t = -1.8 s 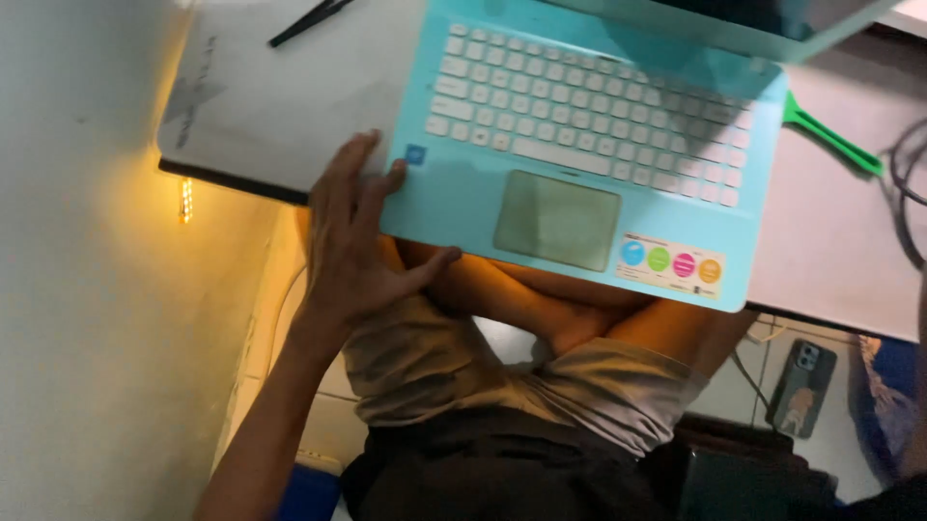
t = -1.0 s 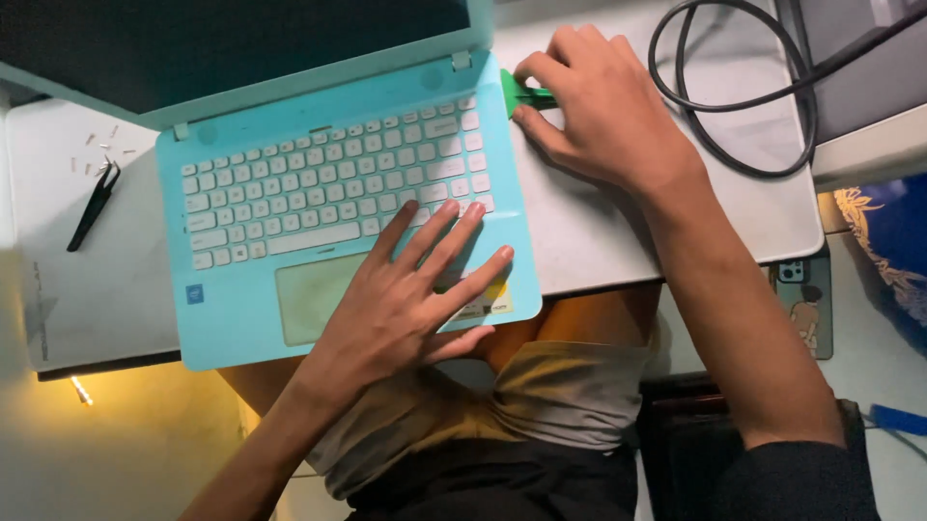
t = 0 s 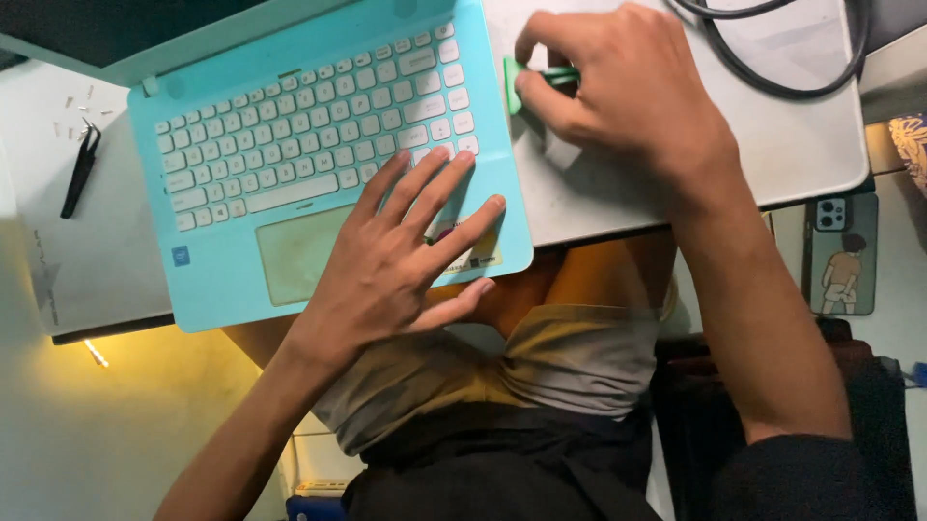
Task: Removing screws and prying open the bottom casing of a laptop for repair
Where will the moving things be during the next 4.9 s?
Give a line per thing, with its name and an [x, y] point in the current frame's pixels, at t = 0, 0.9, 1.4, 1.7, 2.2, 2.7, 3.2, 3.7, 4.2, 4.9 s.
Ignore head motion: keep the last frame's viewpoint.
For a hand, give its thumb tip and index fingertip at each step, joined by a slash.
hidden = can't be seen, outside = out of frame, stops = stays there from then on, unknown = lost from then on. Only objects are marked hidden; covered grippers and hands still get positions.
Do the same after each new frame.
turquoise ASUS laptop: [319, 130] [340, 100] [323, 117] [323, 117] [324, 108] [321, 99] [314, 97] [303, 92] [300, 99] [299, 108]
green plastic pry tool: [558, 80] [577, 125] [574, 132] [579, 138] [583, 150] [585, 149] outside outside outside outside
left hand: [495, 279]/[505, 192] [504, 129]/[498, 122] [500, 134]/[495, 125] [502, 131]/[497, 124] [502, 117]/[492, 114] [451, 57]/[479, 24] [461, 79]/[476, 48] [522, 155]/[513, 124] [522, 153]/[512, 128] [514, 155]/[508, 132]
right hand: [531, 72]/[538, 54] [528, 148]/[526, 136] [523, 154]/[527, 144] [522, 161]/[526, 154] [521, 171]/[524, 155] [517, 167]/[518, 151] outside outside outside/[522, 13] [532, 4]/[549, 20]

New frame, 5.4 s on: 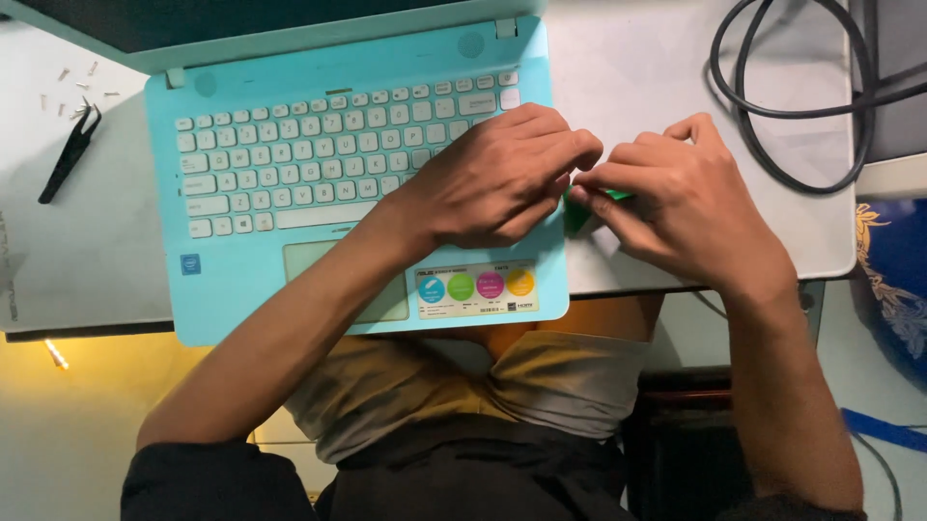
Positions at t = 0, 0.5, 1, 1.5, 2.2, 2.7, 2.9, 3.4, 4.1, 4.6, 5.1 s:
turquoise ASUS laptop: [350, 145] [345, 148] [349, 145] [353, 144] [366, 146] [387, 136] [379, 138] [369, 147] [379, 146] stops
green plastic pry tool: [611, 197] [611, 200] [603, 207] [623, 210] [622, 203] [600, 196] [603, 201] [600, 206] [617, 163] [619, 182] [618, 189]
left hand: [563, 191]/[589, 161] [566, 193]/[586, 163] [562, 196]/[583, 169] [561, 194]/[577, 171] [557, 184]/[570, 154] [562, 179]/[571, 152] [559, 182]/[571, 153] [558, 184]/[567, 153] stops
right hand: [586, 196]/[589, 189] [591, 202]/[590, 204] [589, 209]/[594, 208] [582, 208]/[582, 202] [590, 211]/[584, 202] [583, 210]/[577, 201] [583, 214]/[583, 209] [575, 219]/[583, 219] [591, 157]/[610, 155] [581, 203]/[595, 187] [582, 209]/[589, 200]

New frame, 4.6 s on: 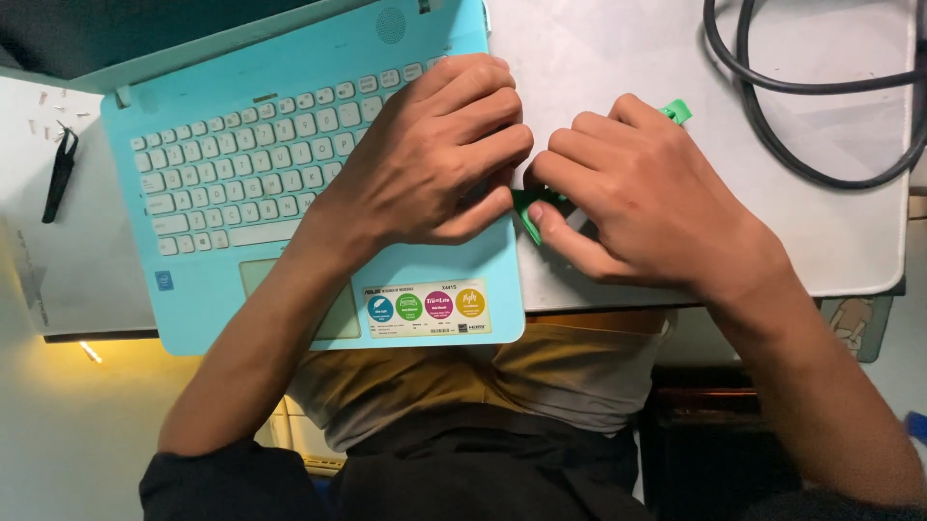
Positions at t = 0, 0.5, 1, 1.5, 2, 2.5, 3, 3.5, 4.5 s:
turquoise ASUS laptop: [297, 152] [296, 153] [268, 181] [279, 192] [287, 198] [290, 215] [277, 231] outside [99, 60]
green plastic pry tool: [587, 174] [583, 183] [584, 153] [564, 185] stops
left hand: [511, 178]/[512, 150] [516, 178]/[515, 153] [497, 177]/[496, 160] [342, 372]/[294, 293] [264, 338]/[220, 312] [224, 339]/[179, 317] [180, 368]/[111, 359] outside outside
right hand: [540, 201]/[556, 182] [539, 210]/[548, 197] [561, 159]/[571, 143] unknown

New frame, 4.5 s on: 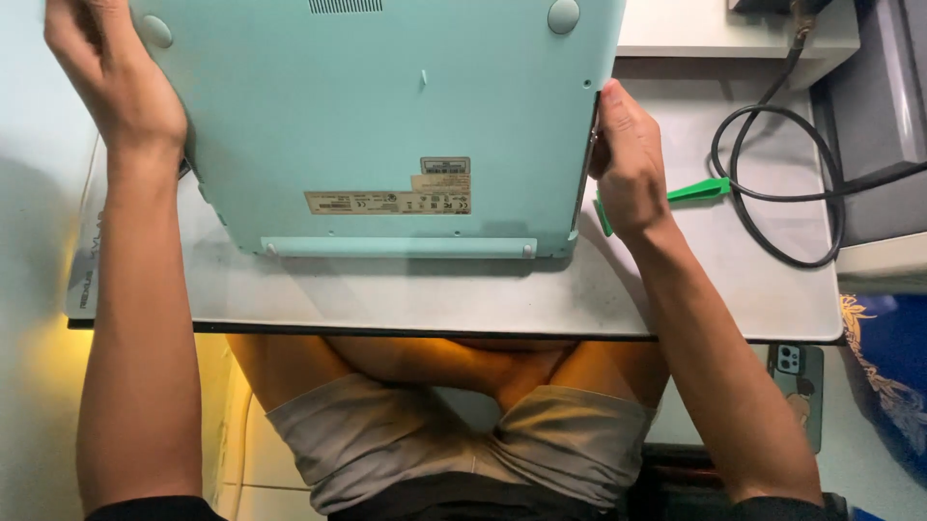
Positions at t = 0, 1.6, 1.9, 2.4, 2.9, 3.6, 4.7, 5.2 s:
turquoise ASUS laptop: [391, 101] [407, 149] [399, 137] [413, 84] [385, 129] [401, 256] [408, 218] [412, 190]
left hand: outside [185, 107]/[240, 85] [146, 86]/[197, 56] [52, 5]/outside [89, 137]/[68, 115] [286, 371]/[210, 313] [334, 343]/[293, 300] [399, 344]/[360, 273]

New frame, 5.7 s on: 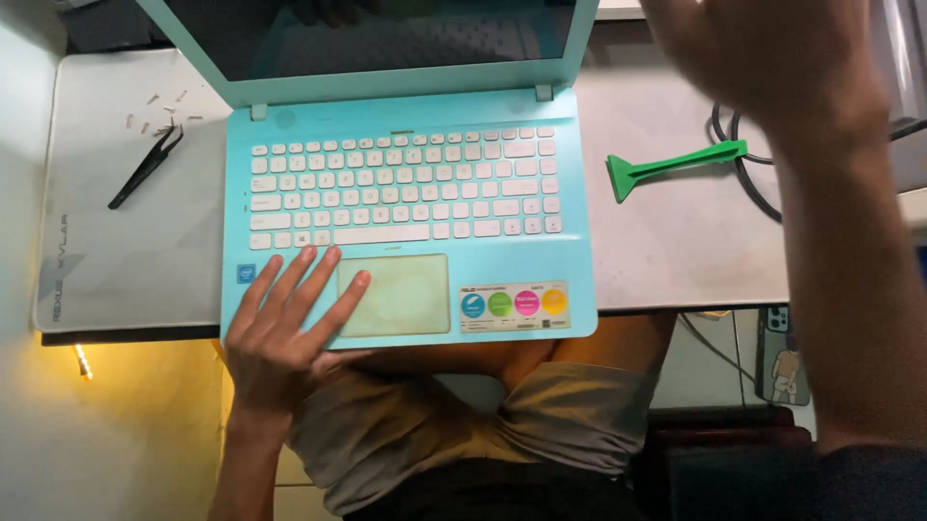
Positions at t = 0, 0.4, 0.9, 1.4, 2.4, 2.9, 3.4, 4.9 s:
turquoise ASUS laptop: [406, 166] [431, 158] [431, 158] [423, 160] [441, 153] [438, 159] [435, 168] [388, 187]
green plastic pry tool: [675, 162] [662, 135] [639, 103] [629, 104] [625, 120] [655, 195] [629, 230] [631, 241]
left hand: [383, 346]/[364, 271] [489, 217]/[468, 219] [539, 133]/[584, 83] [552, 124]/[569, 86] [579, 200]/[589, 171] [578, 187]/[582, 170] [584, 191]/[585, 174] [576, 185]/[553, 170]
right hand: [701, 62]/[729, 19] [630, 147]/[635, 122] [594, 113]/[596, 105] [593, 114]/[590, 110] [598, 128]/[598, 123] [629, 207]/[630, 197] [598, 249]/[596, 244] [584, 258]/[587, 252]

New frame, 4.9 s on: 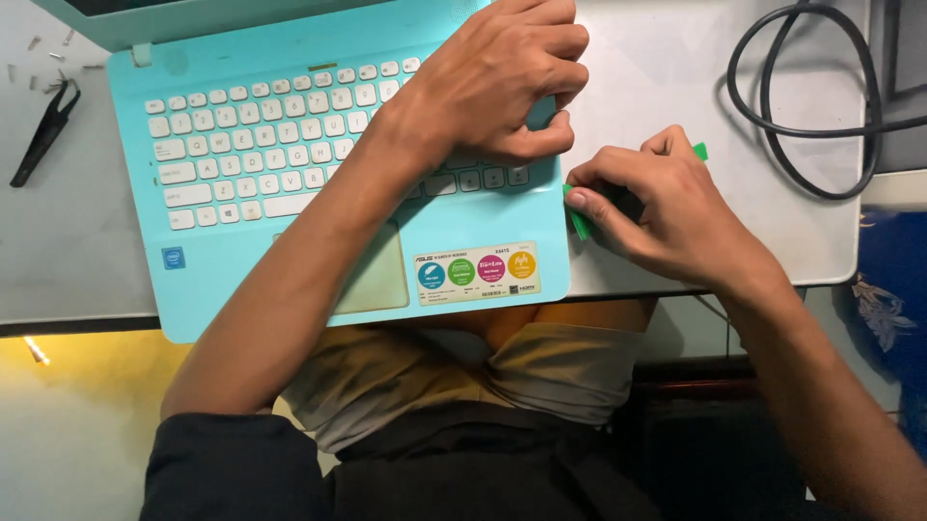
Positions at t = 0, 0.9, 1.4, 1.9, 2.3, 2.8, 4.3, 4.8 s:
turquoise ASUS laptop: [336, 130] [334, 124] [336, 121] [360, 113] [370, 106] [351, 128] [335, 137] [336, 115]
green plastic pry tool: [626, 188] [637, 148] [622, 120] [601, 181] [611, 188] [606, 263] [505, 348] [452, 363]
left hand: [564, 119]/[536, 101] [567, 100]/[545, 93] [582, 91]/[552, 84] [558, 115]/[547, 94] [564, 104]/[551, 91] [569, 112]/[546, 103] [574, 86]/[539, 73] [578, 70]/[547, 53]
right hand: [570, 208]/[575, 201] [617, 169]/[606, 142] [606, 113]/[623, 139] [578, 169]/[592, 182] [562, 189]/[579, 195] [599, 261]/[599, 251] [506, 337]/[492, 337] [447, 330]/[444, 333]

